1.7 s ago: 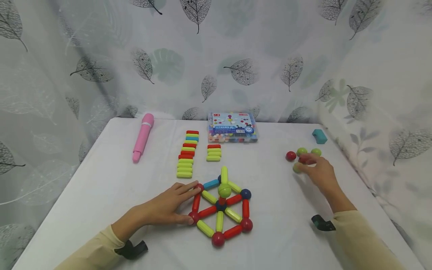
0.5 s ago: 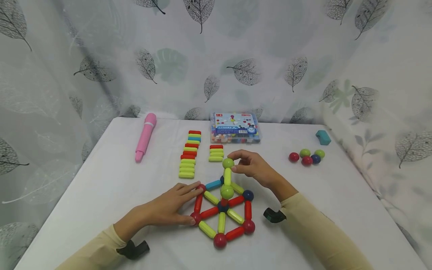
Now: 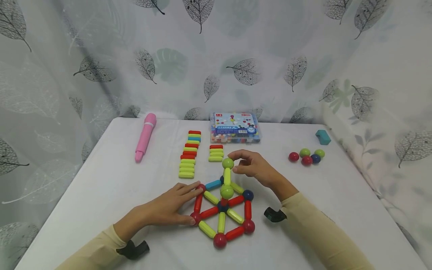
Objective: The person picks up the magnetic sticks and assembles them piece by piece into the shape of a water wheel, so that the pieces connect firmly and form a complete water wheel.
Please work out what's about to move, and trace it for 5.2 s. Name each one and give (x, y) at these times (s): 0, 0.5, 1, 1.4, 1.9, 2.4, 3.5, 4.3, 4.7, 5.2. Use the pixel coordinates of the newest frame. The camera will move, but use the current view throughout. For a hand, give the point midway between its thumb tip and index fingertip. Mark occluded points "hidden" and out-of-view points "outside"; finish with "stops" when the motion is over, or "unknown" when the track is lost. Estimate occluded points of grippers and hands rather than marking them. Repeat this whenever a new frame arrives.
yellow-green magnetic stick: (186, 175) (186, 175) (188, 176) (187, 176) (201, 181) (199, 182) (199, 182) (199, 182) (199, 182) (205, 176)
yellow-green magnetic stick: (187, 170) (187, 170) (187, 170) (187, 170) (187, 170) (187, 170) (187, 172) (214, 184) (212, 184) (216, 179)
left hand: (201, 208) (198, 195) (186, 177) (185, 179) (202, 185) (202, 187) (184, 174) (210, 185) (204, 190) (198, 211)
right hand: (233, 163) (244, 172) (249, 190) (251, 196) (251, 196) (250, 196) (248, 213) (248, 213) (248, 213) (248, 219)

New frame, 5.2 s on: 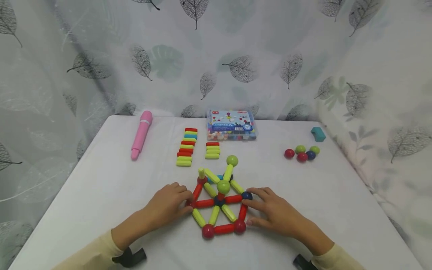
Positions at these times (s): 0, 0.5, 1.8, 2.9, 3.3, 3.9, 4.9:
green magnetic ball: (232, 160) (248, 174) stops
yellow-green magnetic stick: (201, 173) (218, 167) (219, 165) hidden hidden hidden hidden
yellow-green magnetic stick: (212, 176) (220, 174) stops
red magnetic ball: (290, 154) (290, 154) (278, 149) (219, 160) stops
left hand: (194, 208) (197, 191) (195, 202) stops
right hand: (245, 215) (257, 198) (278, 148) (227, 156) (248, 156) (253, 152) (222, 158)

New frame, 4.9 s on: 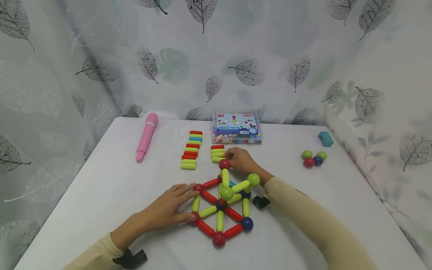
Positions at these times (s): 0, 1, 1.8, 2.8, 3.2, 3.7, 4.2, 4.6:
yellow-green magnetic stick: (217, 160) (236, 169) (241, 173) stops
yellow-green magnetic stick: (188, 167) (188, 167) (188, 167) (187, 168) (192, 173) (198, 182) stops
left hand: (200, 207) (200, 206) (199, 204) (187, 170) (194, 175) (200, 184) (196, 177) (188, 166)
right hand: (227, 162) (245, 172) (254, 187) (256, 193) (256, 198) stops

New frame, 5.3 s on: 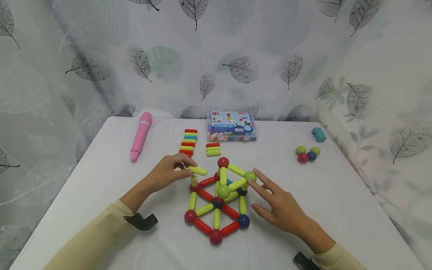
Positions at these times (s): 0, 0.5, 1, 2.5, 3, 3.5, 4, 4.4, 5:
yellow-green magnetic stick: (198, 170) (210, 182) (213, 176) stops
green magnetic ball: (315, 151) (315, 151) (315, 151) hidden (315, 151) (298, 136) (214, 157) (212, 162) (212, 162)
left hand: (197, 170) (209, 181) (192, 195) (183, 189) (184, 191) (187, 192) stops
right hand: (251, 195) (252, 195) (252, 194) (310, 153) (317, 149) (298, 136) (217, 156) (214, 160) (221, 149)

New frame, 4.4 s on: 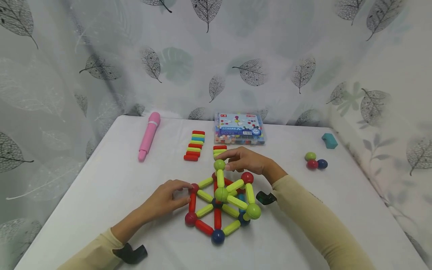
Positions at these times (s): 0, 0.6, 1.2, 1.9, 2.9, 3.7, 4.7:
yellow-green magnetic stick: (217, 156) (217, 156) (220, 157) (236, 164) (233, 171) stops
red magnetic stick: (191, 158) (191, 158) (191, 158) (191, 158) (191, 158) (192, 159) (193, 182)
left hand: (194, 195) (194, 196) (193, 195) (194, 195) (194, 195) (190, 160) (194, 182)
right hand: (222, 163) (229, 152) (227, 159) (243, 168) (251, 169) (254, 194) (253, 194)

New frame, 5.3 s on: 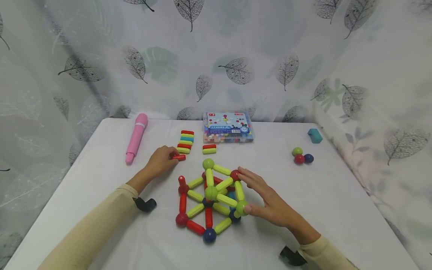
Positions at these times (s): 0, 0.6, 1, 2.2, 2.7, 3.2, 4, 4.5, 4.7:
green magnetic ball: (242, 208) (242, 208) (242, 208) (241, 210) (220, 220) (217, 221) stops
red magnetic ball: (236, 175) (236, 175) (236, 175) (236, 177) (239, 191) stops
yellow-green magnetic stick: (239, 191) (239, 191) (239, 191) (239, 192) (230, 205) stops
green magnetic ball: (208, 164) (208, 164) (208, 164) (210, 164) (224, 164) stops
yellow-green magnetic stick: (222, 170) (222, 170) (222, 170) (223, 170) (231, 176) stops
red magnetic stick: (182, 182) (182, 182) (182, 182) (182, 180) (197, 164) (200, 162) (200, 162) (200, 162) hidden
red magnetic stick: (179, 157) (194, 181) (196, 185) (197, 184) (201, 173) stops
dark blue magnetic ball: (308, 158) (308, 158) (308, 158) (308, 158) (308, 158) (308, 158) (305, 144) (204, 151) (201, 155)
left hand: (180, 158) (195, 183) (197, 187) (184, 215) (184, 194) (187, 198) (188, 208) stops
right hand: (242, 190) (241, 190) (242, 190) (243, 193) (243, 207) (309, 153) (295, 143) (207, 151) (204, 154)

